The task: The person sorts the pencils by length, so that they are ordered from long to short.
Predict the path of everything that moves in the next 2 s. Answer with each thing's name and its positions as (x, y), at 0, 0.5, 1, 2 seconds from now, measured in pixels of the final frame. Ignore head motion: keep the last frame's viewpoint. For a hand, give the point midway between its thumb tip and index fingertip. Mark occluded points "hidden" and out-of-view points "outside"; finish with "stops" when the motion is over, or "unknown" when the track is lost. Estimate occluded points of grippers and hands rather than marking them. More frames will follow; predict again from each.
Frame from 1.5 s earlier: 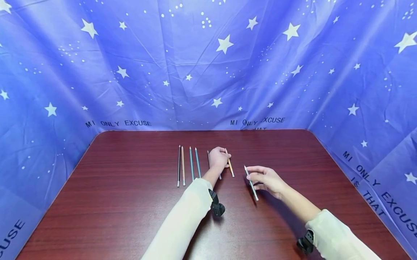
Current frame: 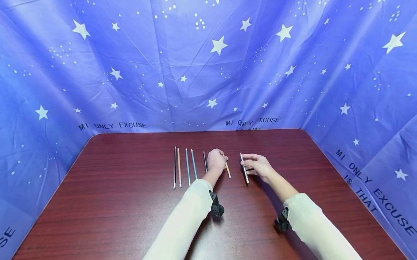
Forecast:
light blue-gray pencil: (244, 168) (239, 165) (237, 164) (235, 164)
right hand: (245, 160) (240, 157) (236, 157) (234, 158)

